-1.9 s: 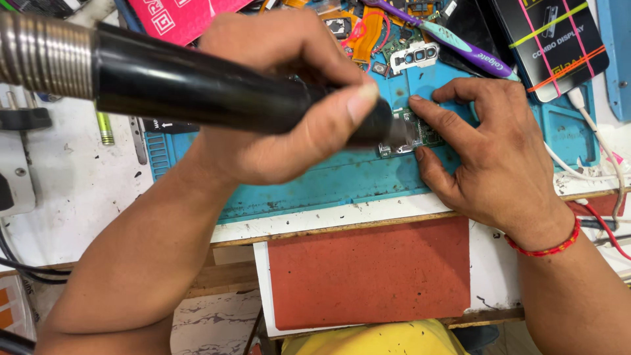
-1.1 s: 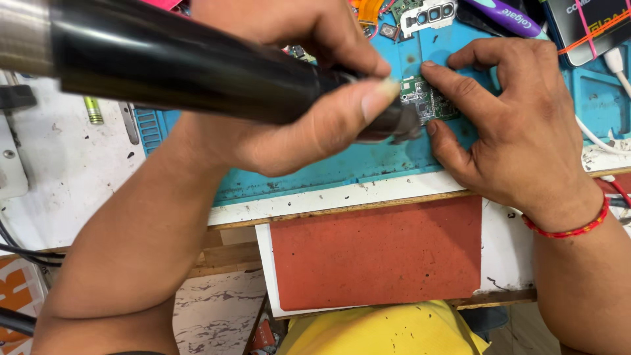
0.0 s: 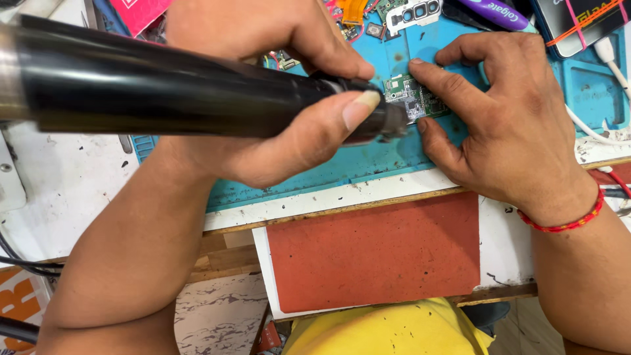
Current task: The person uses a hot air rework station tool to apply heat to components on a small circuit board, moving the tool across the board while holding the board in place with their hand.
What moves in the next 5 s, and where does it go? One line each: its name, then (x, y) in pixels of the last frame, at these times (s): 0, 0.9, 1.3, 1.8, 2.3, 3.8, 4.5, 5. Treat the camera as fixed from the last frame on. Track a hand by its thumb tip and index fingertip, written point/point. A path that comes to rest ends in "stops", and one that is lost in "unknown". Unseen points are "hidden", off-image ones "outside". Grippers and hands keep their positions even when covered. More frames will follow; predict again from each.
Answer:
black hot air gun with hose: (192, 94) (194, 83) (199, 67) (194, 85) (202, 84) (183, 72) (180, 82) (182, 88)
left hand: (352, 94)/(330, 74) (343, 99)/(329, 83) (347, 76)/(328, 66) (347, 96)/(325, 82) (352, 86)/(329, 66) (354, 76)/(331, 71) (336, 82)/(321, 65) (348, 95)/(329, 80)

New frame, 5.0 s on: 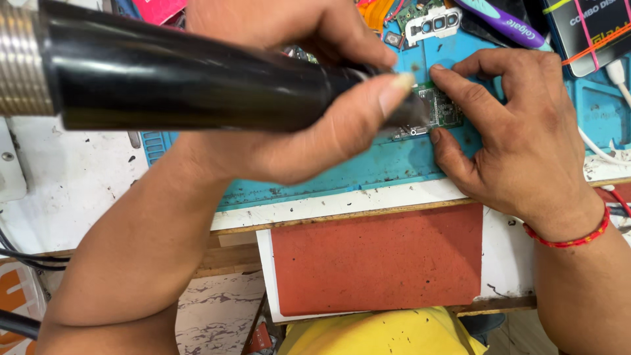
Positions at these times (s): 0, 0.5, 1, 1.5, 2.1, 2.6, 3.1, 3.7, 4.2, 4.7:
black hot air gun with hose: (217, 85) (217, 78) (251, 91) (233, 64) (258, 89) (238, 73) (242, 107) (242, 99) (243, 114) (246, 112)
left hand: (381, 101)/(362, 85) (382, 94)/(359, 74) (395, 105)/(370, 77) (377, 70)/(351, 62) (383, 82)/(357, 62) (359, 76)/(341, 59) (359, 98)/(342, 74) (359, 103)/(336, 74) (356, 105)/(338, 78) (360, 117)/(342, 84)
right hand: (440, 134)/(438, 75) (438, 134)/(452, 56) (440, 137)/(461, 52) (442, 137)/(442, 75) (436, 145)/(436, 87) (442, 140)/(437, 82) (458, 134)/(438, 86) (456, 133)/(436, 86) (454, 133)/(434, 86) (435, 145)/(430, 91)

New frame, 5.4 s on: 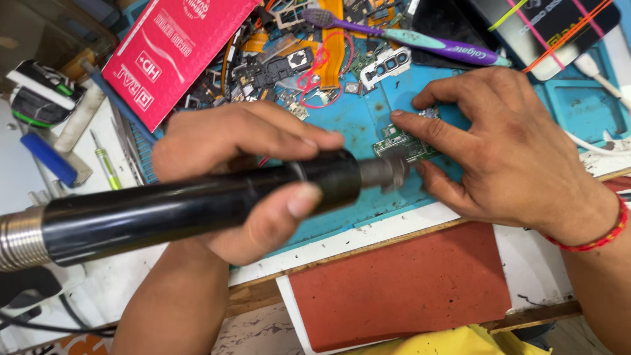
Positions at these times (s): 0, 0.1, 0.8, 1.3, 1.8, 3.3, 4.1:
black hot air gun with hose: (207, 204) (215, 192) (205, 187) (212, 186) (210, 184) (204, 188) (200, 203)
left hand: (319, 176)/(299, 150) (323, 174)/(302, 145) (314, 161)/(294, 137) (318, 162)/(300, 138) (318, 163)/(300, 136) (328, 161)/(298, 139) (317, 172)/(294, 145)

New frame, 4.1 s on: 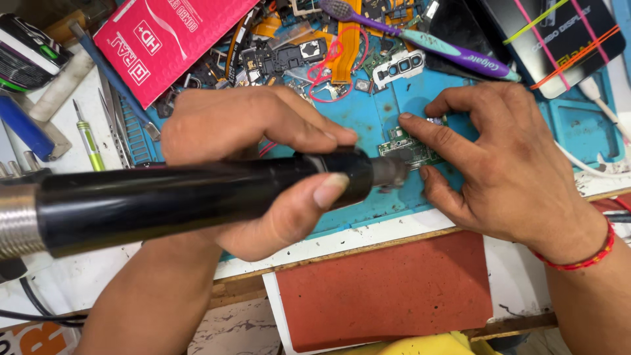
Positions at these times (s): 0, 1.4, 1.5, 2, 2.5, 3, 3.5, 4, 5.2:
black hot air gun with hose: (212, 195) (240, 261) (238, 256) (233, 252) (225, 246) (241, 276) (231, 264) (229, 270) (239, 272)
left hand: (334, 176)/(312, 145) (286, 251)/(293, 212) (273, 236)/(284, 203) (268, 231)/(274, 210) (259, 224)/(280, 209) (289, 254)/(301, 231) (263, 230)/(276, 213) (272, 235)/(283, 217) (286, 237)/(289, 218)
right hand: (429, 171)/(407, 120) (402, 194)/(416, 123) (406, 184)/(401, 131) (420, 185)/(397, 147) (418, 191)/(394, 150) (421, 186)/(397, 149) (419, 188)/(394, 148) (417, 186)/(391, 145) (421, 178)/(394, 141)

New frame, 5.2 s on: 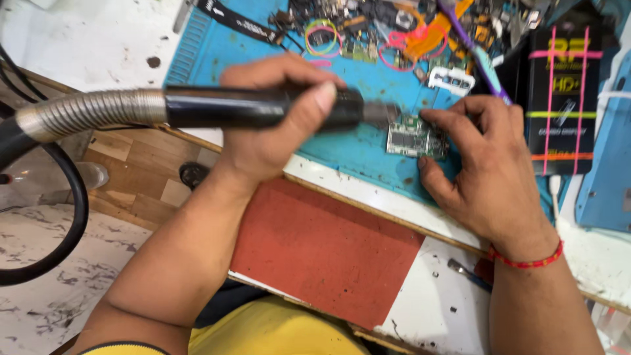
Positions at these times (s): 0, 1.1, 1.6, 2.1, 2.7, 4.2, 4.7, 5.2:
black hot air gun with hose: (258, 107) (259, 107) (256, 107) (264, 121) (269, 118) (265, 113) (271, 122) (269, 131)
left hand: (328, 98)/(329, 99) (329, 94)/(329, 91) (328, 97)/(328, 97) (333, 109)/(332, 104) (339, 110)/(338, 102) (336, 103)/(333, 98) (339, 108)/(336, 100) (336, 120)/(338, 110)

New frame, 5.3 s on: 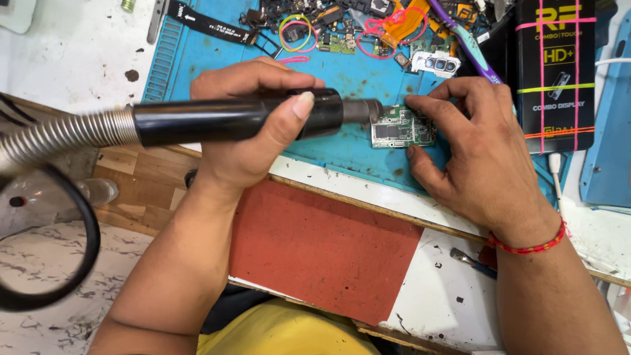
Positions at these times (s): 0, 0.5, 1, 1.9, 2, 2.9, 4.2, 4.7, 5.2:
black hot air gun with hose: (237, 118) (239, 129) (235, 116) (239, 117) (237, 123) (237, 128) (219, 107) (233, 121) (232, 112)
left hand: (307, 109)/(308, 99) (307, 116)/(313, 103) (302, 101)/(307, 93) (303, 101)/(308, 93) (304, 121)/(312, 110) (304, 109)/(309, 97) (291, 93)/(298, 87) (299, 102)/(305, 98) (294, 88)/(301, 78)
right hand: (413, 152)/(413, 103) (416, 148)/(416, 96) (416, 148)/(416, 96) (416, 148)/(417, 97) (415, 147)/(416, 96) (414, 145)/(414, 94) (417, 144)/(416, 91) (416, 144)/(418, 90) (417, 148)/(421, 93)

